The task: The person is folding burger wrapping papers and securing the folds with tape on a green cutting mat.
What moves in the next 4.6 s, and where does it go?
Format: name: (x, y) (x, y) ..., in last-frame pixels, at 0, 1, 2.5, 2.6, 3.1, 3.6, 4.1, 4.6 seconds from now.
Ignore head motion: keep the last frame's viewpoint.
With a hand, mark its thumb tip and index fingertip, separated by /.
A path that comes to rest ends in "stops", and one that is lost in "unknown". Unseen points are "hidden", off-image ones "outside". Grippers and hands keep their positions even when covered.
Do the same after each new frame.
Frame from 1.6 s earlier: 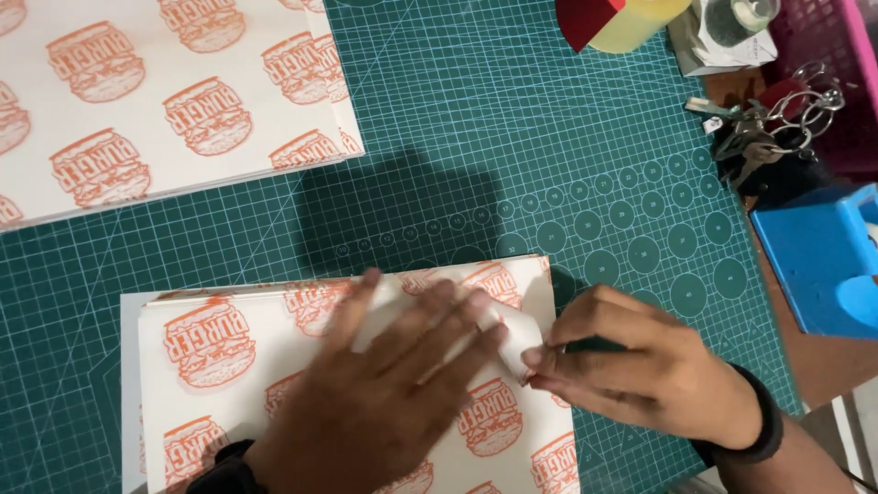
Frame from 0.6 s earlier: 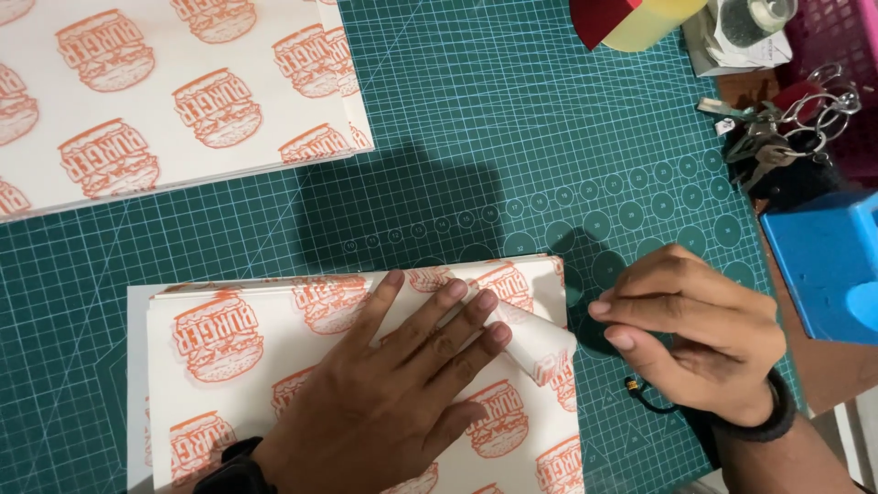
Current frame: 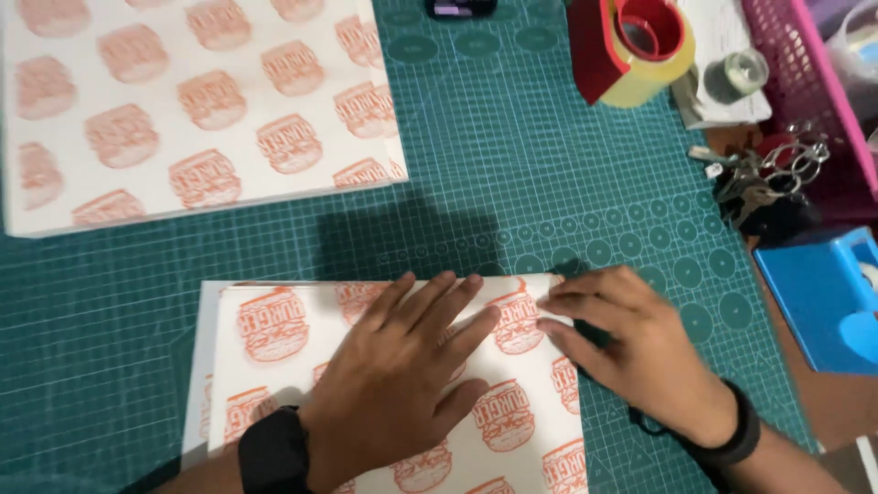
stack of burger-print wrapping papers: (391, 391) (407, 379) (399, 363) stops
left hand: (484, 383)/(497, 312) (512, 322)/(523, 274) (502, 322)/(505, 332) (506, 323)/(508, 330) (509, 321)/(505, 327) (504, 319)/(504, 335) (498, 317)/(498, 331) (492, 321)/(510, 322)
right hand: (545, 337)/(544, 308) (565, 335)/(576, 309) (555, 333)/(590, 307) (579, 353)/(612, 338) (564, 336)/(602, 314) (556, 324)/(579, 297) (558, 321)/(586, 284) (557, 318)/(580, 293)

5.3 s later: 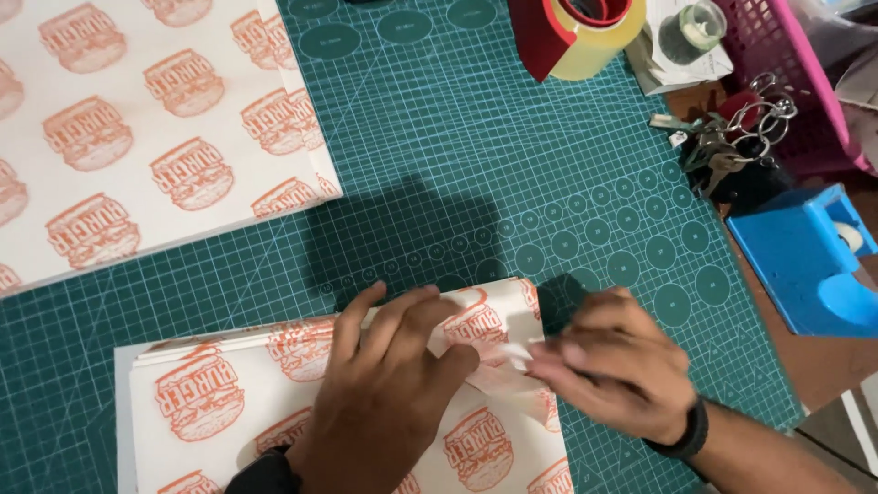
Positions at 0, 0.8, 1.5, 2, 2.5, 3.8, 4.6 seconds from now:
stack of burger-print wrapping papers: (348, 412) (344, 411) (344, 403) (347, 407) (348, 405) (346, 406) (340, 369)
left hand: (460, 354)/(461, 361) (452, 358)/(473, 361) (456, 353)/(468, 359) (454, 354)/(465, 365) (454, 354)/(462, 362) (449, 352)/(460, 360) (451, 332)/(446, 365)
right hand: (540, 359)/(562, 341) (524, 327)/(544, 308) (544, 360)/(579, 345) (549, 364)/(582, 349) (553, 356)/(580, 330) (526, 348)/(555, 302) (552, 340)/(571, 310)

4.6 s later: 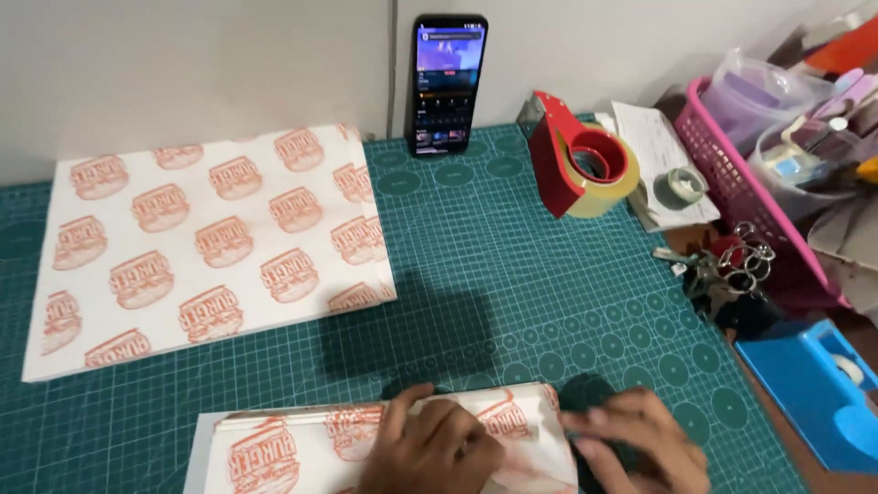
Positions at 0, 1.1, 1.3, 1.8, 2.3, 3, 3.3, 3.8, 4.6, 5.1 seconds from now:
stack of burger-print wrapping papers: (384, 450) (381, 450) (382, 449) (383, 449) (383, 453) (384, 455) (383, 454) (384, 460) (396, 473) (394, 474)
left hand: (481, 424)/(476, 456) (489, 426)/(477, 455) (491, 427)/(478, 454) (482, 431)/(493, 429) (482, 424)/(479, 451) (488, 427)/(482, 448) (498, 447)/(489, 443) (498, 458)/(488, 443) (486, 437)/(490, 450) (488, 443)/(490, 456)
right hand: (570, 440)/(585, 412) (542, 425)/(555, 393) (544, 425)/(561, 396) (557, 423)/(569, 389) (559, 449)/(578, 439) (565, 440)/(579, 423) (548, 429)/(557, 396) (562, 431)/(577, 392) (554, 446)/(568, 419) (549, 444)/(562, 416)

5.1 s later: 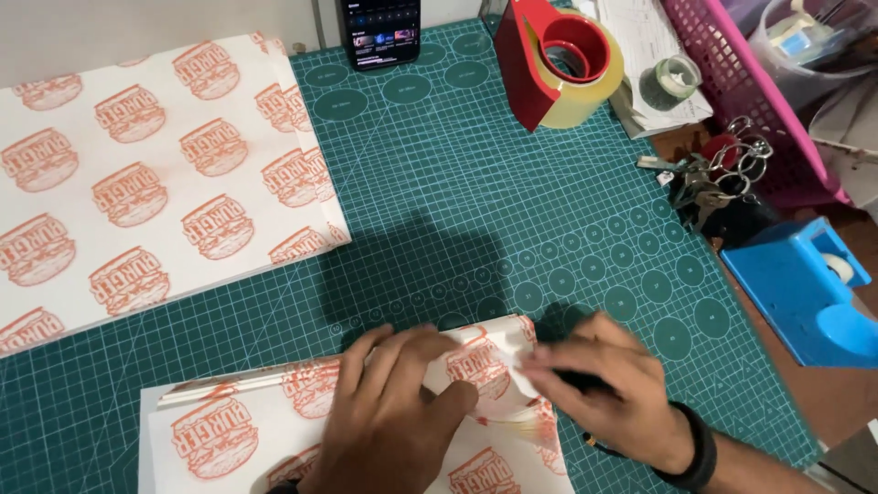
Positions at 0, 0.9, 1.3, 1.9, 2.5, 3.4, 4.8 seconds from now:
left hand: (460, 386)/(463, 398) (459, 388)/(466, 403) (450, 393)/(469, 392) (459, 387)/(473, 391) (461, 383)/(462, 396) (442, 384)/(462, 383) (450, 385)/(462, 401)
right hand: (526, 379)/(539, 351) (527, 367)/(541, 334) (536, 360)/(551, 327) (525, 369)/(542, 335) (529, 379)/(552, 344) (530, 376)/(538, 347) (548, 380)/(563, 351)

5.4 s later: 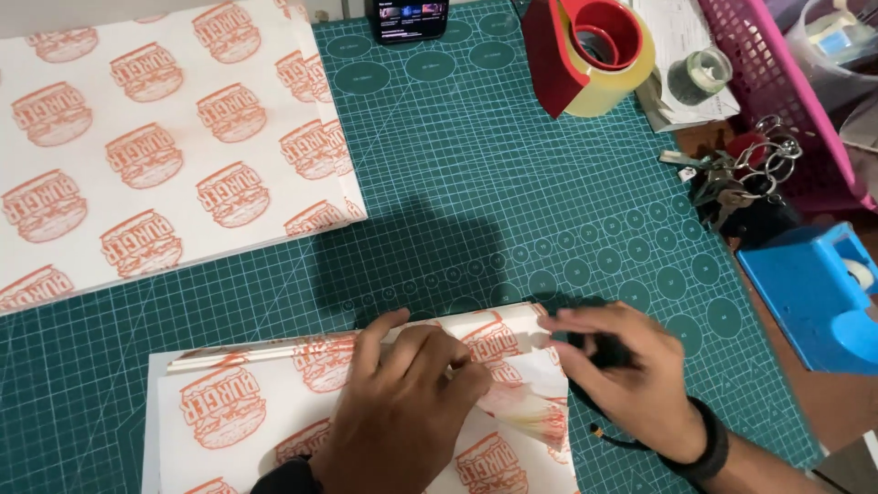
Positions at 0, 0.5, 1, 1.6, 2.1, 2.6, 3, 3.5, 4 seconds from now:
left hand: (466, 365)/(469, 383) (471, 370)/(469, 379) (473, 368)/(472, 385) (469, 373)/(472, 381) (483, 368)/(488, 375) (465, 368)/(474, 378) (470, 368)/(473, 385) (474, 373)/(473, 385) (473, 369)/(477, 378)
right hand: (551, 351)/(564, 321) (545, 363)/(567, 344) (539, 361)/(553, 340) (550, 368)/(555, 355) (547, 361)/(555, 342) (568, 376)/(583, 368) (577, 369)/(599, 348) (542, 360)/(559, 339) (559, 360)/(582, 311)

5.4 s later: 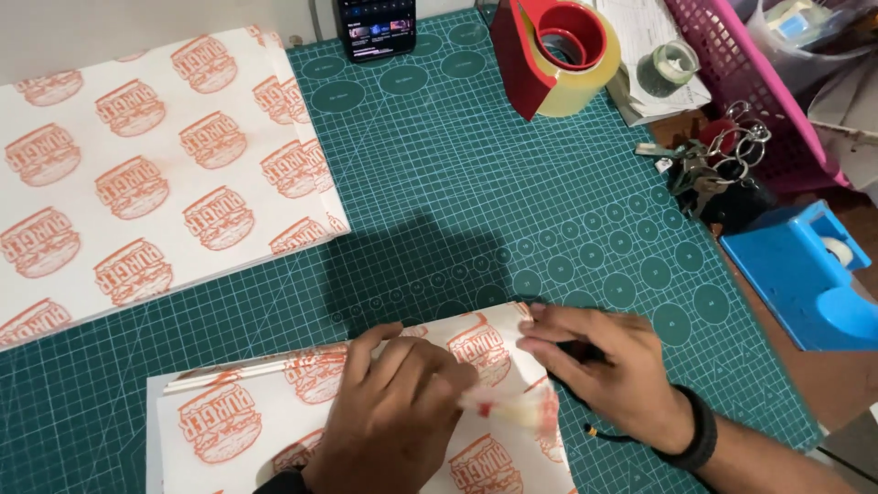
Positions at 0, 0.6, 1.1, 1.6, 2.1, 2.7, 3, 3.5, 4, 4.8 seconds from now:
left hand: (451, 380)/(483, 377) (444, 370)/(466, 383) (455, 366)/(461, 380) (447, 381)/(469, 375) (463, 370)/(455, 384) (465, 371)/(459, 380) (456, 366)/(454, 386) (455, 373)/(469, 368) (455, 368)/(452, 382) (451, 376)/(472, 374)
right hand: (521, 356)/(537, 322) (527, 360)/(537, 307) (547, 359)/(560, 299) (540, 353)/(545, 318) (534, 372)/(554, 345) (534, 367)/(548, 331) (547, 347)/(555, 310) (525, 354)/(536, 315) (539, 369)/(556, 344) (525, 357)/(535, 320)

